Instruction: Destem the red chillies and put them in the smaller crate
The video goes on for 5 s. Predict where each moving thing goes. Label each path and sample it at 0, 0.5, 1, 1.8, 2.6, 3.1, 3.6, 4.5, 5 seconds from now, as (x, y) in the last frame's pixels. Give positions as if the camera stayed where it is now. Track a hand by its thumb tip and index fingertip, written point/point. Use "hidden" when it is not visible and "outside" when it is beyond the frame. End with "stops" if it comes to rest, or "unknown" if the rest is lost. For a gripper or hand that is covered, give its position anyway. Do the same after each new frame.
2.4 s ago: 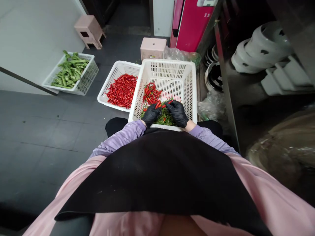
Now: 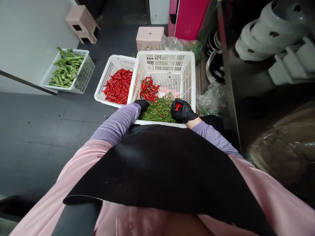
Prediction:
bunch of destemmed red chillies: (178, 106) (173, 109) (166, 107) (169, 102) (168, 110) (169, 111) (171, 111) (175, 109) (176, 109)
left hand: (146, 111)/(148, 110) (161, 104)/(153, 105) (167, 103)/(165, 105) (157, 100)/(156, 102) (164, 115)/(161, 117) unknown
right hand: (172, 97)/(178, 101) (163, 104)/(168, 104) (158, 110)/(157, 106) (161, 104)/(163, 103) (160, 108)/(165, 108) unknown

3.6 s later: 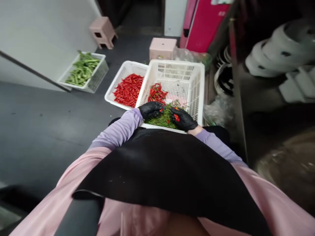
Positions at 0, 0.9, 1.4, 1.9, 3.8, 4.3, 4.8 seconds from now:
bunch of destemmed red chillies: (177, 117) (181, 115) (182, 115) (175, 110) (179, 108) (178, 115) (179, 114)
few red chillies with stems: hidden hidden (159, 103) (166, 103) (167, 112) (165, 106) hidden
left hand: (168, 109)/(162, 110) (159, 102)/(163, 100) (161, 106)/(161, 105) (175, 102)/(171, 104) (177, 116)/(167, 117) (178, 109)/(174, 113) (175, 115)/(170, 115)
right hand: (169, 109)/(172, 110) (177, 109)/(178, 109) (176, 108)/(179, 108) (166, 110)/(174, 113) (169, 109)/(175, 112) (169, 108)/(174, 109) unknown

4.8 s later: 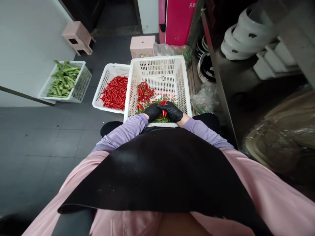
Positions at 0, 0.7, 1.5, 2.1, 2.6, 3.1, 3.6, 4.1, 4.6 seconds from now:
bunch of destemmed red chillies: (168, 108) (168, 106) (176, 103) (166, 111) (170, 109) (170, 111) (169, 108) (168, 109) (167, 113)
left hand: (165, 110)/(161, 112) (163, 108)/(157, 112) (156, 115)/(159, 107) (160, 103)/(158, 106) (142, 108)/(144, 106) unknown

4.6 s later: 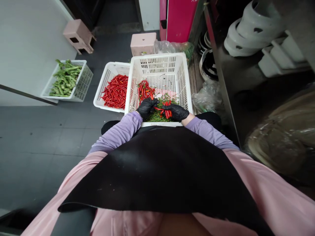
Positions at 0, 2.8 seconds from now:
left hand: (162, 98)/(157, 102) (150, 106)/(147, 103)

